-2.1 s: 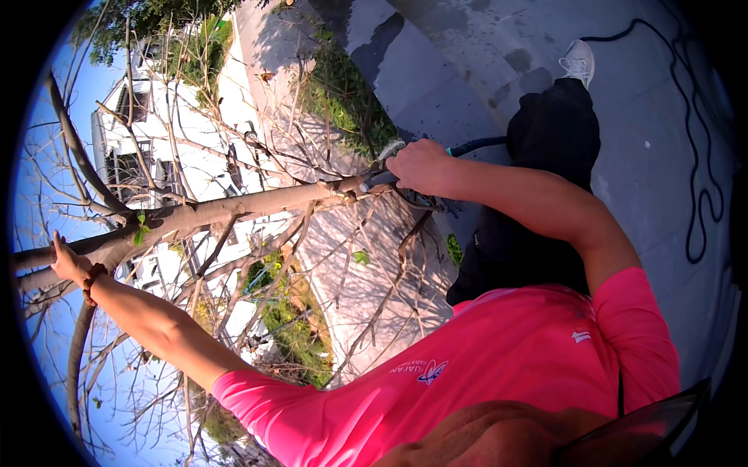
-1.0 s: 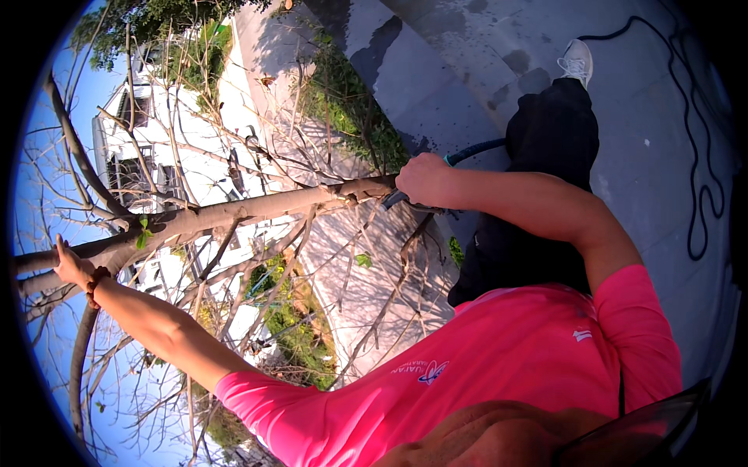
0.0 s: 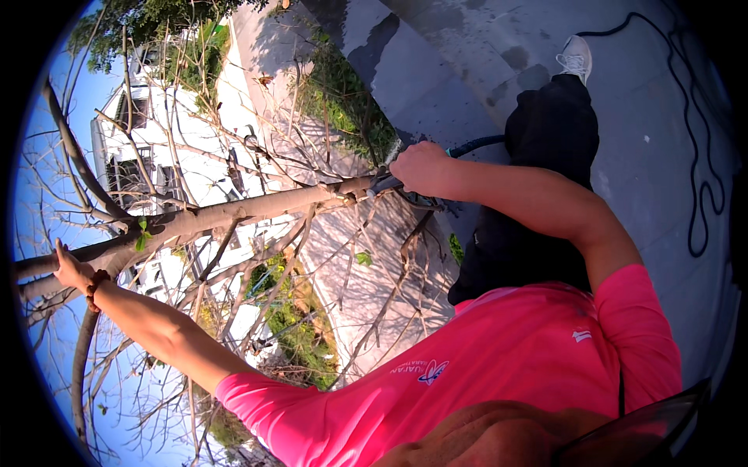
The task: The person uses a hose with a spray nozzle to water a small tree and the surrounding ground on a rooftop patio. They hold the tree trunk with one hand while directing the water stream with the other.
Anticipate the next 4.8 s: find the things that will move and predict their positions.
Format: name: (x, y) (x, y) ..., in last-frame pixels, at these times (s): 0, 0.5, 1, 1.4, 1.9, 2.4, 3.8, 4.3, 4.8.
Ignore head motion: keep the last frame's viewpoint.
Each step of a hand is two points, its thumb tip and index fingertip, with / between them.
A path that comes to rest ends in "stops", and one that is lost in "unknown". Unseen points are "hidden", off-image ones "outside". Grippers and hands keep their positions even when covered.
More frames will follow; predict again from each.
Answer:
dark hose with spray nozzle: (388, 182) (390, 187) (387, 203) (388, 195) (384, 189) (376, 185) (388, 201) stops
right hand: (412, 187)/(413, 180) (415, 195)/(414, 185) (415, 198)/(415, 195) (412, 198)/(412, 190) (403, 206)/(411, 185) (394, 200)/(404, 179) (406, 211)/(410, 192) stops

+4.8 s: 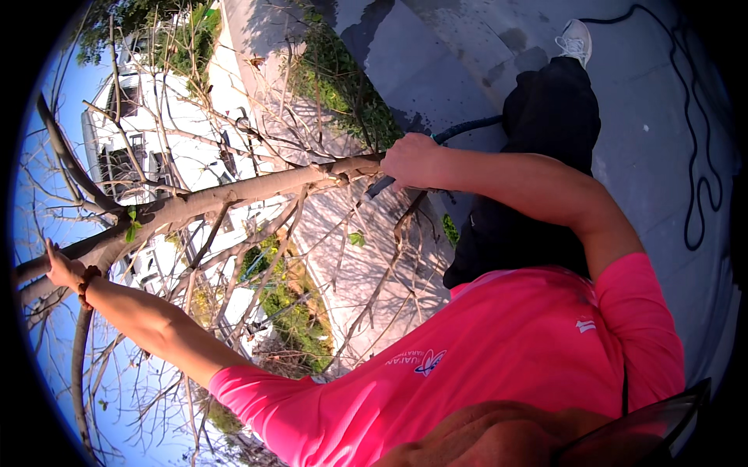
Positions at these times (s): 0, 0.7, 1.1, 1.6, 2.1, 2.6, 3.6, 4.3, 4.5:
dark hose with spray nozzle: (383, 183) (386, 194) (370, 172) (371, 175) (372, 174) (372, 173) (365, 168) (402, 206) (380, 185)
right hand: (402, 193)/(402, 173) (407, 203)/(408, 186) (395, 182)/(398, 169) (394, 188)/(397, 171) (397, 188)/(399, 172) (398, 186)/(400, 171) (389, 184)/(393, 165) (413, 200)/(412, 188) (403, 190)/(403, 178)

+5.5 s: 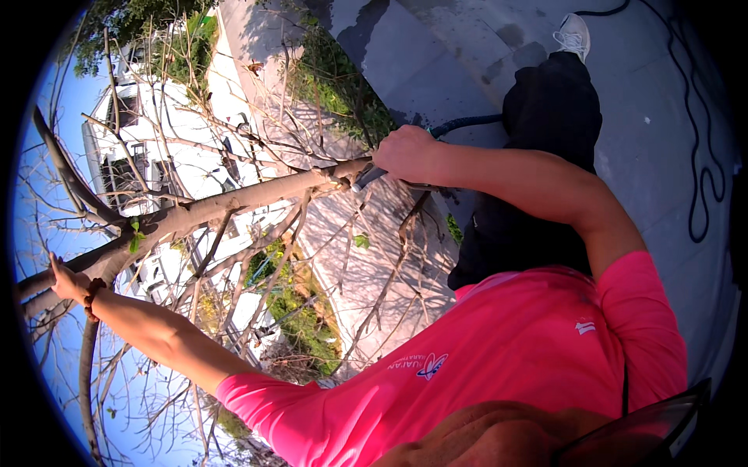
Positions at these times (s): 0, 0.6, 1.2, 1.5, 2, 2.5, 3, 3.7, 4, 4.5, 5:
dark hose with spray nozzle: (373, 174) (370, 177) (389, 191) (380, 182) (381, 183) (382, 184) (385, 192) (378, 182) (395, 197) (401, 205) (407, 208)
right hand: (397, 180)/(398, 169) (400, 185)/(399, 173) (409, 191)/(408, 183) (403, 179)/(403, 176) (402, 191)/(402, 175) (405, 186)/(406, 177) (407, 184)/(409, 181) (406, 186)/(403, 177) (415, 195)/(413, 183) (419, 202)/(415, 187) (424, 203)/(417, 189)

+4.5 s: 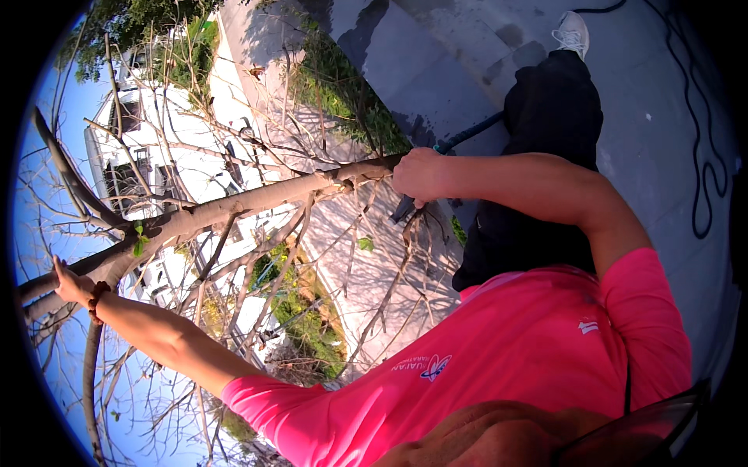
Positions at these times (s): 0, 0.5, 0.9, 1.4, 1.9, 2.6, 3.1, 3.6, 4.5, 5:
dark hose with spray nozzle: (404, 205) (411, 209) (402, 204) (395, 197) (380, 180) (412, 208) (410, 208) (406, 203) (394, 193) (389, 187)
right hand: (422, 203)/(418, 187) (427, 203)/(420, 190) (419, 198)/(416, 187) (418, 193)/(414, 184) (404, 178)/(406, 175) (428, 200)/(423, 189) (424, 196)/(421, 188) (425, 192)/(420, 185) (415, 188)/(412, 183) (412, 180)/(412, 178)

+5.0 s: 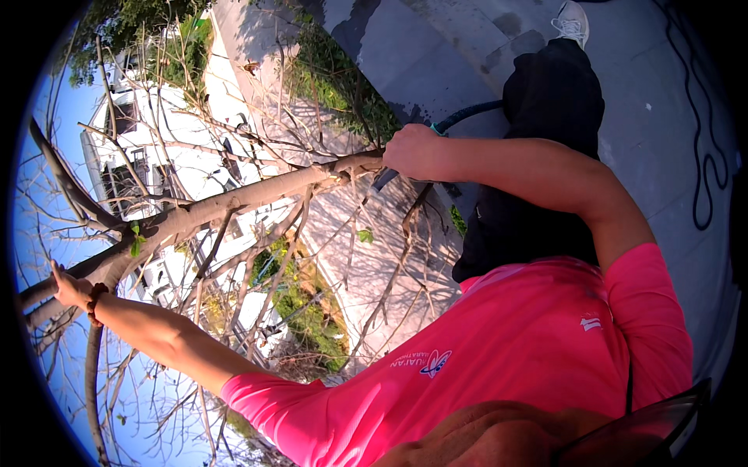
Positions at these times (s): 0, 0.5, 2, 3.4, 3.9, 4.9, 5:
dark hose with spray nozzle: (387, 176) (387, 176) (382, 174) (387, 179) (391, 184) (408, 197) (392, 184)
right hand: (410, 168)/(410, 166) (408, 167)/(409, 167) (405, 165)/(406, 166) (408, 168)/(412, 169) (411, 171)/(412, 170) (420, 178)/(422, 178) (413, 172)/(414, 172)

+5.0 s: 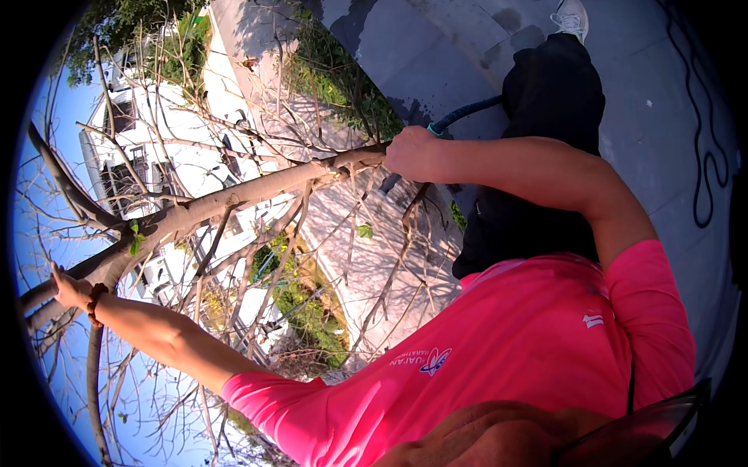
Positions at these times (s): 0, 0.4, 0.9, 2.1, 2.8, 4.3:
dark hose with spray nozzle: (392, 180) (406, 192) (411, 196) (388, 170) (407, 183) (400, 180)

